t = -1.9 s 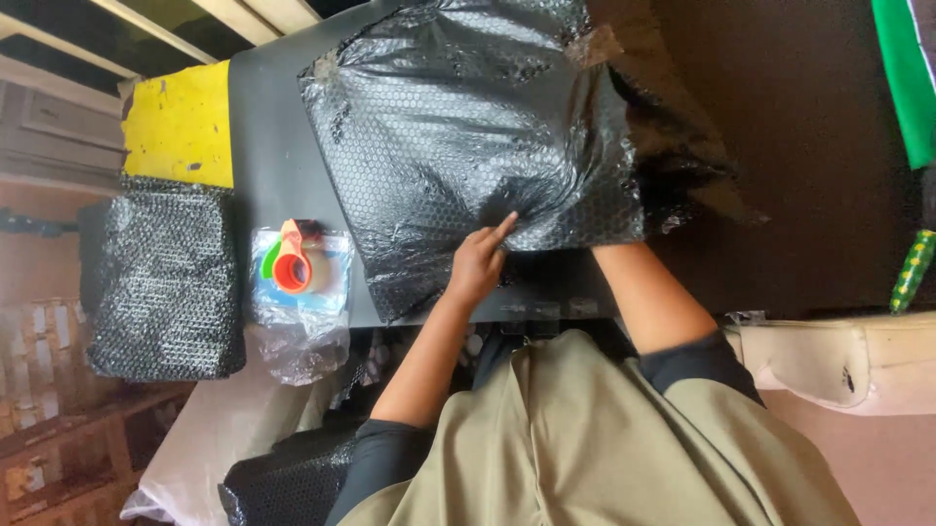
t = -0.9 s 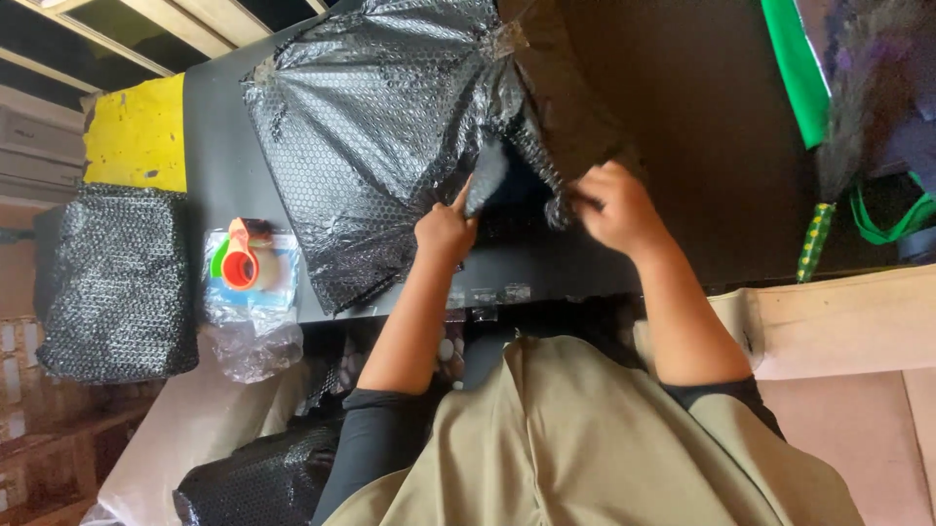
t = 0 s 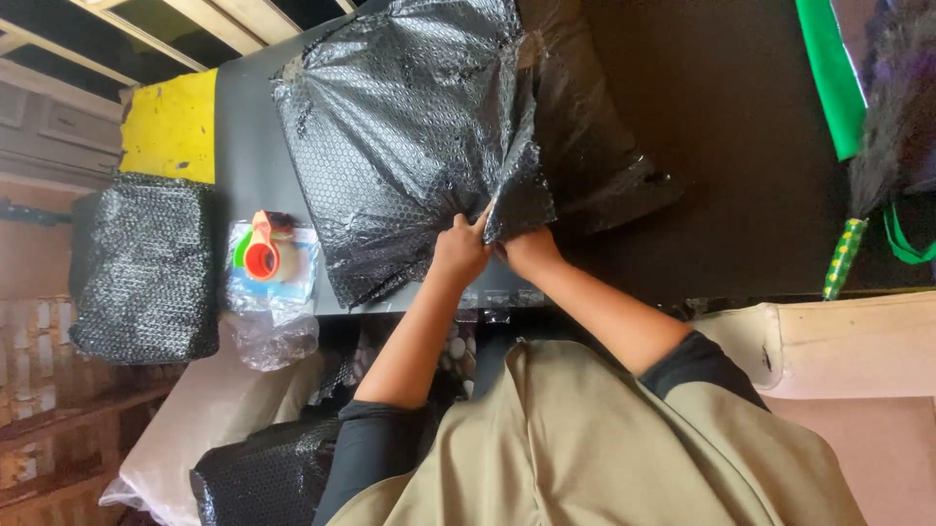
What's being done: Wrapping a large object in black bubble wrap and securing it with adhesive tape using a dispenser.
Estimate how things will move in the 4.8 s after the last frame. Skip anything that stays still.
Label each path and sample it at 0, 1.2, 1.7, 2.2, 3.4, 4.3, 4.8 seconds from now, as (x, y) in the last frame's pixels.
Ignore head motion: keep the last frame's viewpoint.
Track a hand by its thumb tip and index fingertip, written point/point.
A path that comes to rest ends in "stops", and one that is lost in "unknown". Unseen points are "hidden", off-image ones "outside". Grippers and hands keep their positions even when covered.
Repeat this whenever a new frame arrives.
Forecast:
large black bubble-wrapped package: (446, 143) (449, 142) (436, 145) (421, 128) (393, 136) (390, 138) (397, 143)
strip of clear tape: (529, 297) (529, 297) (529, 297) (529, 297) (529, 297) (521, 303) (408, 255)
left hand: (492, 244)/(492, 205) (472, 237)/(460, 219) (443, 222)/(434, 205) (429, 224)/(427, 211) (419, 209)/(428, 196) stops
right hand: (493, 258)/(506, 256) (545, 192)/(566, 197) (478, 226)/(475, 223) (467, 223)/(464, 199) (538, 311)/(551, 305) (513, 320)/(517, 320) (416, 249)/(418, 249)

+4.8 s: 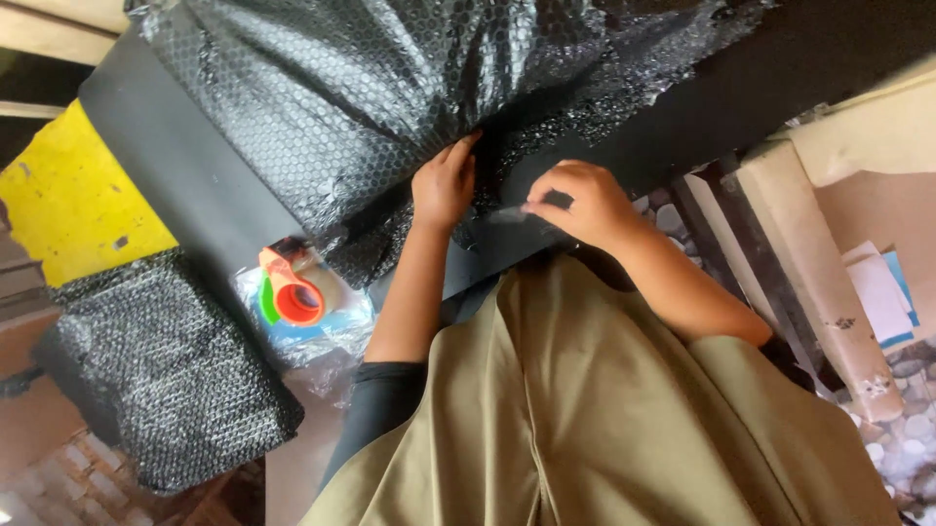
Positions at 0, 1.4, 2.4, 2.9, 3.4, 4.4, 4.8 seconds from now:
large black bubble-wrapped package: (409, 80) (430, 75) (443, 50) (444, 46) (441, 41) (442, 33) (452, 55)
strip of clear tape: (509, 216) (493, 103) (493, 154) (498, 179) (484, 140) (487, 128) hidden
left hand: (472, 155)/(479, 133) (494, 187)/(507, 174) (477, 136)/(476, 137) (479, 136)/(476, 137) (483, 144)/(477, 140) (489, 129)/(460, 148) (406, 227)/(405, 232)
right hand: (527, 204)/(534, 203) (512, 110)/(516, 107) (493, 158)/(506, 138) (506, 170)/(516, 159) (539, 100)/(501, 124) (545, 117)/(528, 133) (577, 150)/(553, 161)

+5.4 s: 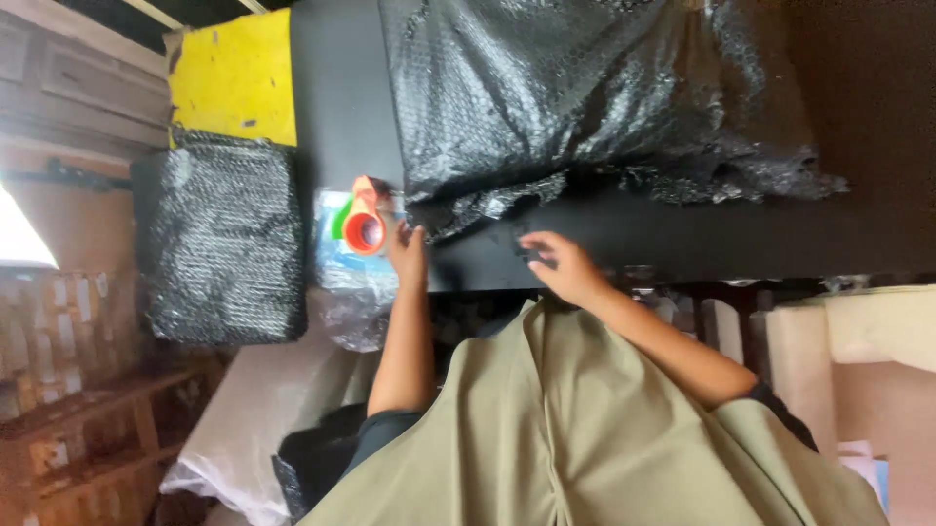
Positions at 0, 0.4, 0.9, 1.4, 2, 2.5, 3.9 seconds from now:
large black bubble-wrapped package: (585, 88) (575, 99) (560, 95) (557, 86) (539, 93) (526, 83) (557, 78)
strip of clear tape: (636, 275) (636, 275) (636, 275) (636, 275) (636, 275) (636, 275) (411, 158)
left hand: (420, 225)/(403, 219) (431, 220)/(415, 207) (444, 203)/(447, 188) (438, 191)/(419, 191) (431, 169)/(416, 164) stops
right hand: (531, 264)/(522, 238) (468, 206)/(460, 209) (442, 198)/(451, 213) (450, 174)/(450, 166) (552, 158)/(555, 145) (641, 298)/(641, 293) (430, 169)/(423, 137)

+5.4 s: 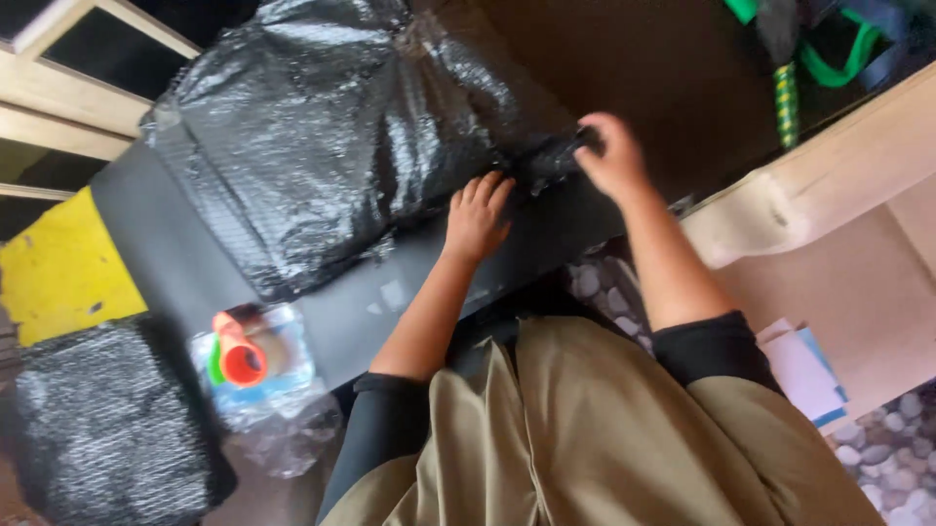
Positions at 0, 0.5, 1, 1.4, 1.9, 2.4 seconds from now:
left hand: (505, 223)/(510, 181) (507, 193)/(514, 174) (509, 211)/(514, 207) (512, 187)/(512, 190) (515, 180)/(509, 176) (501, 169)/(502, 159)
right hand: (580, 152)/(584, 120) (564, 155)/(596, 119) (526, 207)/(523, 187) (525, 232)/(521, 194) (535, 159)/(540, 149) (525, 162)/(543, 142)

